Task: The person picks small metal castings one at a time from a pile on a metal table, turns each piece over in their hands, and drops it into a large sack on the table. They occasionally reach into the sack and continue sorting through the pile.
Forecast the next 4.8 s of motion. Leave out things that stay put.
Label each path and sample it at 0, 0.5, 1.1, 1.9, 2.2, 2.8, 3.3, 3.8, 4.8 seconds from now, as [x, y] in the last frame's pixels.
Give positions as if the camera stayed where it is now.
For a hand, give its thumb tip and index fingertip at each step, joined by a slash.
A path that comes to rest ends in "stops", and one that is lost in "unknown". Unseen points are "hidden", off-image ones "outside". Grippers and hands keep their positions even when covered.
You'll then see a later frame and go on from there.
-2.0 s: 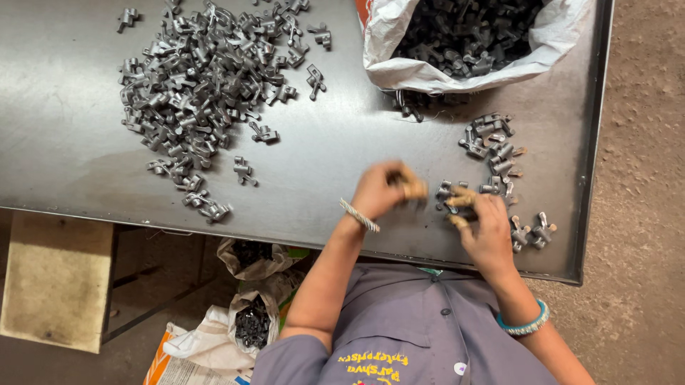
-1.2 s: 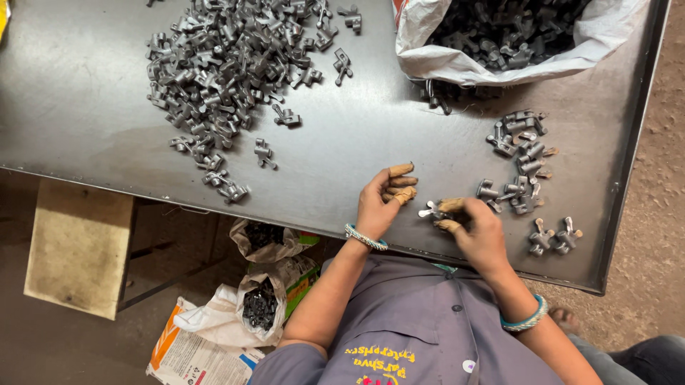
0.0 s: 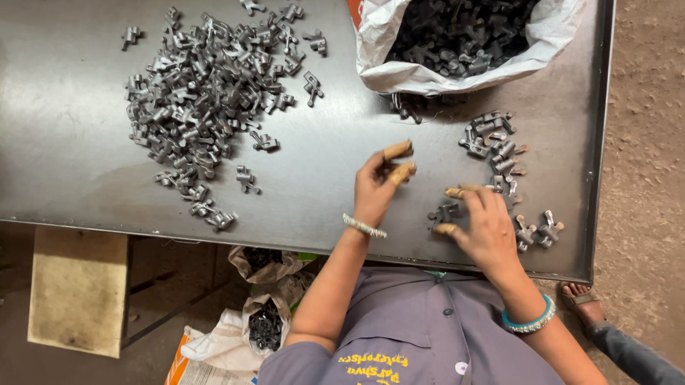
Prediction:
small grey metal casting: [446, 213] [451, 202] [438, 168] hidden hidden hidden hidden hidden hidden
small grey metal casting: hidden hidden hidden [441, 201] [443, 207] [442, 219] hidden hidden hidden
small grey metal casting: hidden hidden hidden hidden hidden [420, 191] [426, 195] [444, 212] hidden
small grey metal casting: [490, 123] [490, 123] [490, 123] [476, 142] [435, 170] [435, 175] [435, 175] [435, 175] [428, 183]
left hand: [407, 168]/[406, 146] [410, 204]/[412, 184] [445, 154]/[438, 155] [468, 155]/[486, 138] [434, 187]/[446, 165] [429, 208]/[428, 206] [410, 138]/[415, 122] [399, 200]/[397, 173] [409, 137]/[410, 118]
right hand: [445, 227]/[454, 196] [462, 204]/[459, 194] [475, 177]/[482, 159] [441, 217]/[452, 196] [451, 220]/[464, 203] [459, 215]/[452, 211] [427, 210]/[428, 190] [451, 222]/[448, 210] [443, 196]/[435, 177]

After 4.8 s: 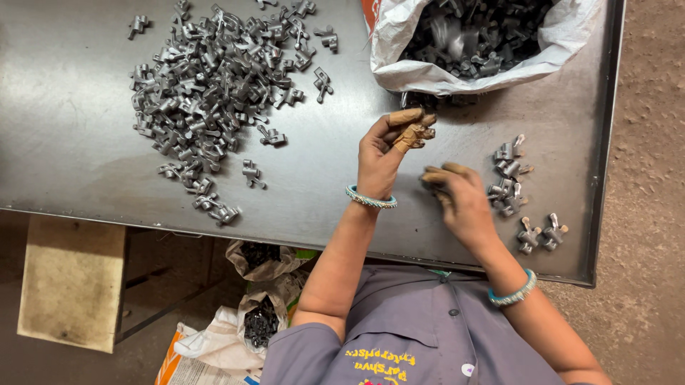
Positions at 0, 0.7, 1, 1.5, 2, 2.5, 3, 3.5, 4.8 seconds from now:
small grey metal casting: [432, 184] [442, 196] [439, 201] [425, 133] hidden hidden hidden hidden hidden
small grey metal casting: hidden [503, 192] [503, 192] [487, 189] [449, 200] [384, 165] [420, 147] hidden hidden
small grey metal casting: hidden hidden hidden hidden [475, 209] [435, 199] [449, 202] [461, 204] [445, 205]
left hand: [416, 136]/[418, 118] [428, 201]/[426, 193] [432, 203]/[426, 196] [428, 150]/[416, 145] [439, 131]/[425, 106] [379, 172]/[377, 151] [409, 157]/[409, 133] [448, 123]/[445, 103] [445, 188]/[434, 192]
right hand: [447, 197]/[440, 177] [463, 199]/[459, 186] [459, 206]/[455, 194] [485, 181]/[501, 162] [458, 212]/[466, 189] [439, 215]/[431, 190] [461, 218]/[461, 206] [482, 215]/[493, 200] [461, 229]/[462, 215]

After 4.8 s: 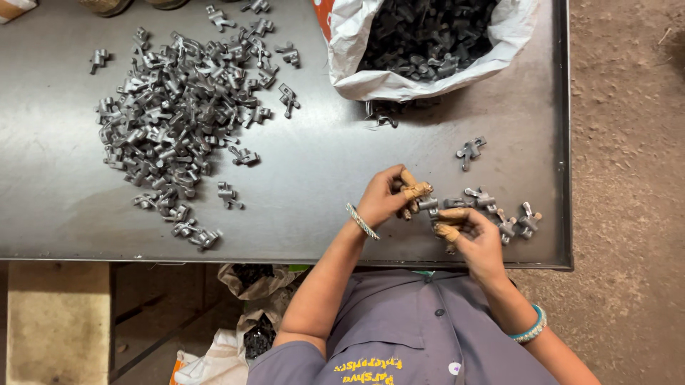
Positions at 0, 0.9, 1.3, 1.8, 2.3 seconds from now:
small grey metal casting: [425, 204] [218, 292] hidden hidden hidden
small grey metal casting: [482, 200] [444, 173] [434, 179] [439, 181] [432, 195]
small grey metal casting: [452, 209] [415, 204] [415, 204] [415, 204] hidden
left hand: [423, 188]/[413, 192] [205, 274]/[200, 292] [178, 266]/[167, 274] [403, 189]/[400, 166] [417, 206]/[417, 193]
right hand: [444, 226]/[444, 212] [454, 188]/[455, 179] [447, 183]/[449, 171] [454, 179]/[447, 173] [443, 186]/[440, 180]

